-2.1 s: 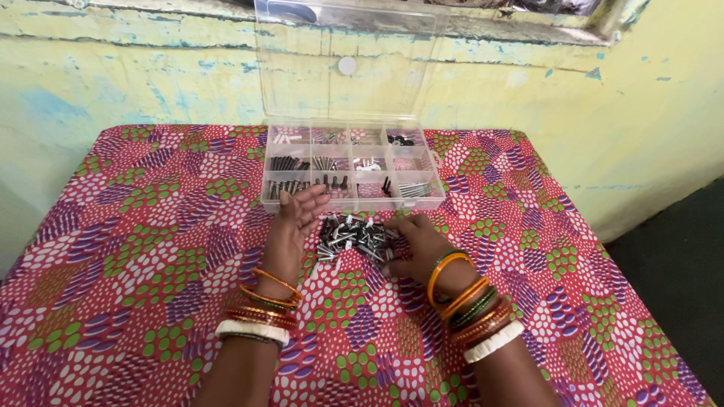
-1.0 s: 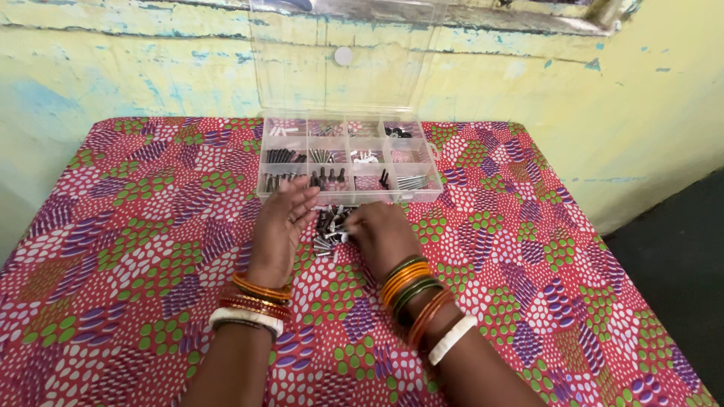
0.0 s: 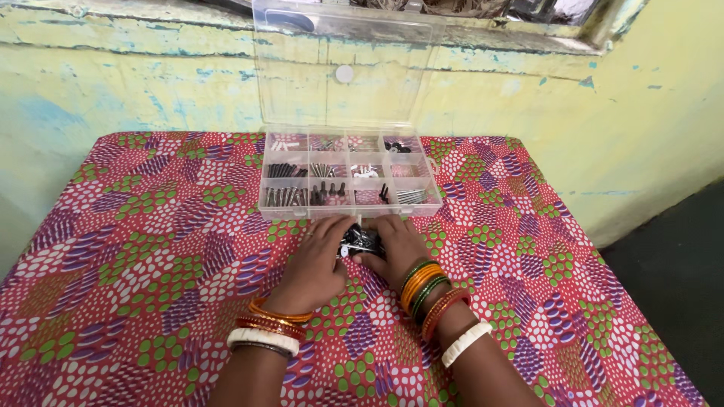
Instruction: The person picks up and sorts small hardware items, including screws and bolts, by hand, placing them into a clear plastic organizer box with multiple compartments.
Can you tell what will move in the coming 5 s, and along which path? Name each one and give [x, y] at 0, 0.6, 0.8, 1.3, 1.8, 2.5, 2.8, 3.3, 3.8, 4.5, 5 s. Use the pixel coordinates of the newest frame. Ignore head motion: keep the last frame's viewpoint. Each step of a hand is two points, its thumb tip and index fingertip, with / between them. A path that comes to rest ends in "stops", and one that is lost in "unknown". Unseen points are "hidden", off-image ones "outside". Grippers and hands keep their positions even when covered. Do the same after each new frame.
pile of mixed screws and hardware: [360, 241] [363, 243] [362, 242] [362, 240] [362, 240] [355, 240] [354, 240] [348, 238] [349, 242] stops
left hand: [338, 265]/[349, 218] [334, 261]/[350, 218] [335, 261]/[350, 219] [336, 260]/[349, 218] [336, 260]/[350, 219] [339, 250]/[340, 228] [350, 258]/[341, 223] [324, 265]/[326, 220] [336, 258]/[337, 217] [344, 263]/[344, 216] [343, 265]/[343, 217]
right hand: [357, 260]/[367, 224] [397, 274]/[405, 254] [385, 264]/[392, 251] [387, 238]/[387, 227] [384, 246]/[388, 224] [379, 250]/[383, 243] [385, 231]/[391, 222] [382, 237]/[376, 223] [383, 242]/[359, 227] [347, 268]/[361, 222] [356, 250]/[358, 228]

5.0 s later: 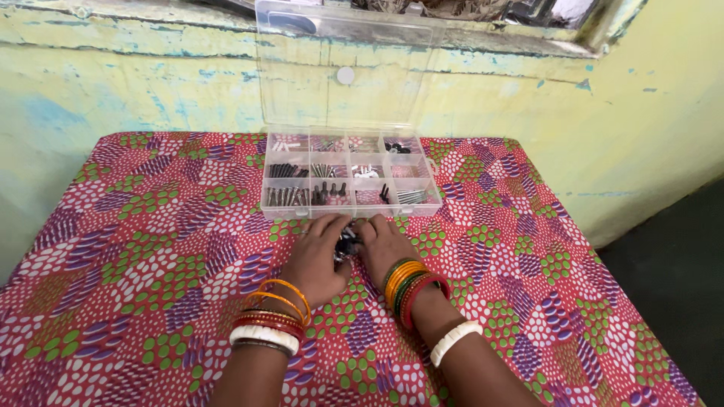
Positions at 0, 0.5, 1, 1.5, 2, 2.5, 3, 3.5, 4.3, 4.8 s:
handful of mixed screws and hardware: hidden [377, 223] [411, 228] [414, 224] [418, 224] [416, 227] [405, 238] [398, 228] [337, 242] [321, 236]
long silver screw: hidden hidden hidden hidden hidden hidden hidden hidden [322, 227] [305, 223]
left hand: [345, 263]/[345, 215] [352, 263]/[349, 215] [402, 310]/[422, 284] [396, 282]/[407, 273] [367, 258]/[381, 233] [395, 274]/[380, 233] [353, 262]/[366, 227] [350, 221]/[375, 213] [313, 221]/[340, 206] [288, 215]/[324, 202]
right hand: [357, 248]/[359, 227] [383, 223]/[385, 222] [411, 215]/[406, 224] [415, 210]/[410, 225] [418, 209]/[413, 226] [416, 212]/[409, 222] [402, 216]/[392, 226] [416, 203]/[406, 210] [410, 215]/[404, 213] [402, 238]/[385, 232]

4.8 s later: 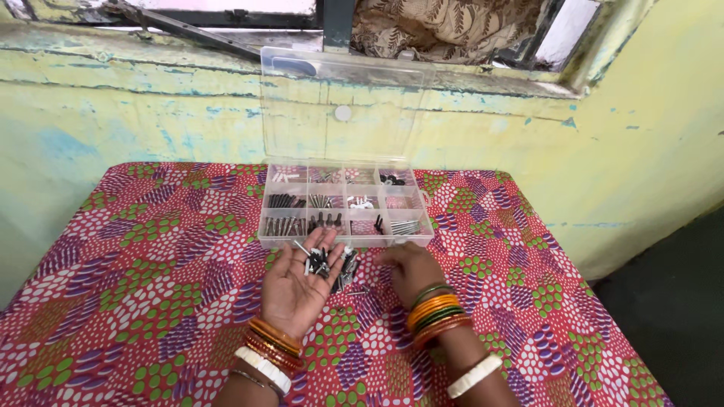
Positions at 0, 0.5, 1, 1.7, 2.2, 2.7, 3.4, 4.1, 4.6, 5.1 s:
handful of mixed screws and hardware: [317, 261] [316, 259] [320, 258] [333, 267] [333, 266] [335, 269] [332, 267] [326, 267] stops
long silver screw: [302, 249] [301, 246] [305, 244] [324, 252] [324, 255] [325, 255] [317, 257] [311, 257] stops
left hand: [286, 241]/[321, 229] [281, 238]/[320, 227] [281, 236]/[325, 227] [284, 235]/[342, 239] [287, 235]/[346, 241] [308, 236]/[348, 240] [292, 239]/[338, 239] [285, 237]/[333, 241] [285, 235]/[333, 239] [282, 231]/[336, 232]
right hand: [394, 263]/[379, 258] [382, 283]/[362, 280] [366, 289]/[357, 288] [347, 275]/[347, 257] [347, 276]/[348, 260] [352, 277]/[354, 261] [362, 262]/[359, 253] [358, 212]/[358, 209] [393, 247]/[385, 238] [394, 278]/[373, 284]

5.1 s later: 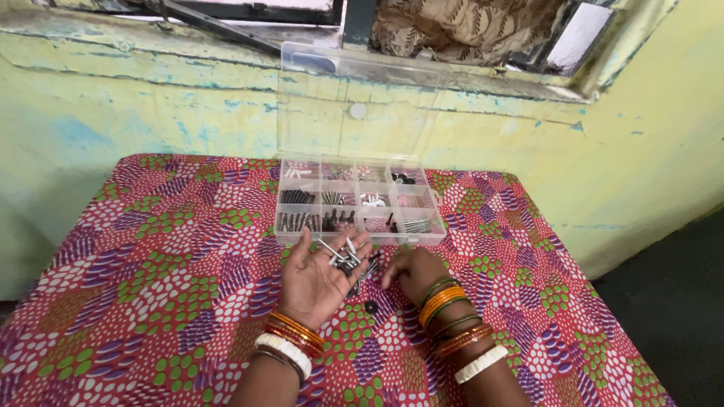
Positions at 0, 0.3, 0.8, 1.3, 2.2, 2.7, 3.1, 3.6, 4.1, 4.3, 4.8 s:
handful of mixed screws and hardware: [344, 260] [339, 257] [333, 249] [341, 249] [344, 253] [340, 252] [338, 253] [337, 255] [341, 256] [344, 259] [347, 261]
black round washer: [371, 306] [371, 306] [369, 296] [414, 183] hidden hidden hidden hidden hidden hidden hidden
white plastic wall plug: [351, 246] [346, 245] [339, 237] [346, 236] [349, 241] [345, 240] [343, 241] [343, 242] [347, 244] [350, 245] [353, 248]
long silver screw: [330, 250] [325, 247] [317, 239] [328, 239] [332, 244] [330, 241] [326, 242] [326, 245] [332, 247] [334, 248] [338, 250]
left hand: [303, 227]/[354, 229] [296, 227]/[349, 228] [290, 220]/[339, 219] [298, 218]/[350, 220] [292, 219]/[355, 224] [290, 221]/[352, 222] [288, 223]/[348, 224] [288, 224]/[347, 226] [287, 226]/[351, 225] [289, 227]/[356, 227] [294, 227]/[353, 234]
right hand: [406, 276]/[386, 281] [384, 284]/[373, 277] [373, 307]/[376, 291] [417, 179]/[420, 179] [362, 248]/[363, 239] [357, 254]/[359, 248] [383, 210]/[384, 207] [355, 145]/[359, 144] [379, 238]/[374, 227] [369, 246]/[366, 233] [361, 259]/[352, 237]

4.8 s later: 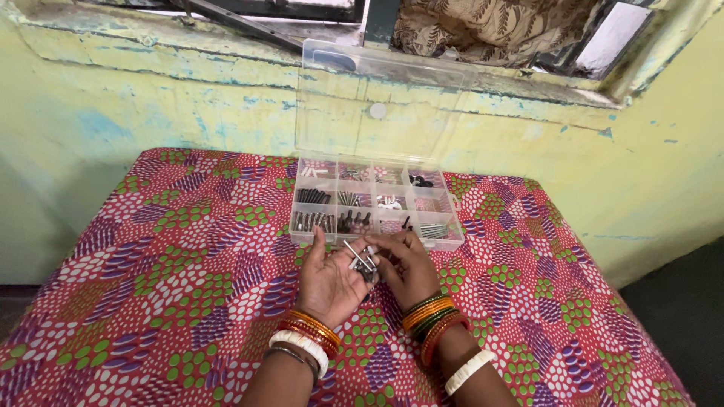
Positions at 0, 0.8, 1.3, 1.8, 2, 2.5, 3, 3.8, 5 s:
handful of mixed screws and hardware: [364, 263] [355, 263] [352, 263] [349, 264] [351, 263] [356, 266] [354, 264] stops
white plastic wall plug: [371, 251] [408, 229] [356, 194] hidden hidden hidden hidden hidden hidden
long silver screw: [355, 252] [343, 248] [340, 249] [339, 252] [341, 250] [347, 252] [346, 252] [355, 259] hidden
left hand: [313, 226]/[372, 236] [307, 225]/[368, 228] [304, 225]/[362, 227] [304, 224]/[360, 231] [303, 223]/[363, 229] [304, 227]/[370, 230] [306, 223]/[373, 228] [310, 225]/[373, 233] [292, 226]/[360, 224]
right hand: [378, 262]/[370, 239] [412, 232]/[414, 224] [360, 197]/[359, 190] [352, 188]/[358, 183] [375, 238]/[368, 230] [369, 264]/[366, 252] [360, 271]/[359, 258] [358, 269]/[363, 259] [407, 249]/[395, 236]

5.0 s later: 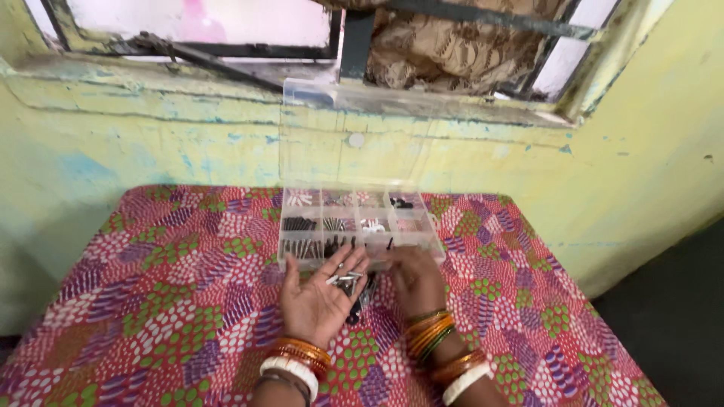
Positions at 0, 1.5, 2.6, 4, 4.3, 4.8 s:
right hand: [395, 268]/[383, 256] [365, 274]/[368, 266] [401, 218]/[402, 214] [359, 281]/[356, 271] [417, 224]/[418, 220] [380, 252]/[375, 246]

